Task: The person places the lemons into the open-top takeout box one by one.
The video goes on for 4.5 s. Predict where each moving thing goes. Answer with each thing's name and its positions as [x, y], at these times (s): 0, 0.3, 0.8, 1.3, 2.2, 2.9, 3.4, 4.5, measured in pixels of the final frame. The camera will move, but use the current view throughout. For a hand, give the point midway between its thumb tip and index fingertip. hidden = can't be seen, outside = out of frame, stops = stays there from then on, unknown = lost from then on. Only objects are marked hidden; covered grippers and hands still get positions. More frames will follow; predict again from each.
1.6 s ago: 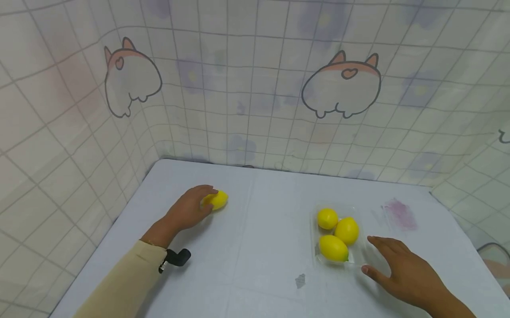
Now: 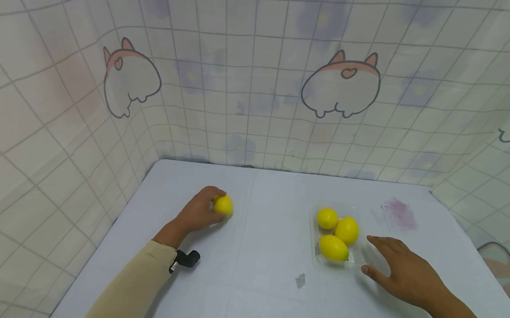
yellow lemon: [223, 206] [234, 208] [275, 214] [313, 229] [348, 243] [359, 250] stops
left hand: [226, 203] [237, 205] [275, 213] [312, 227] [348, 240] [356, 247] [359, 246] [353, 239]

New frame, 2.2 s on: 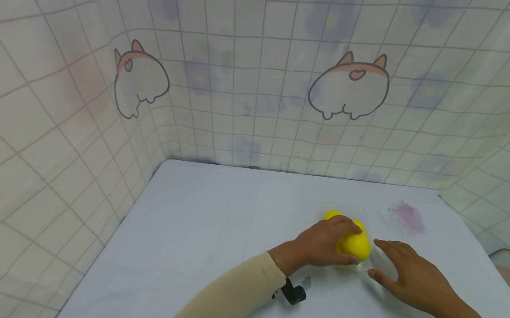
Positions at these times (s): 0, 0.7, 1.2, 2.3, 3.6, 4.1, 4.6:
yellow lemon: [355, 246] [366, 253] [366, 254] [363, 251] stops
left hand: [355, 243] [363, 250] [367, 249] [360, 242] [335, 220] [332, 224] [331, 224]

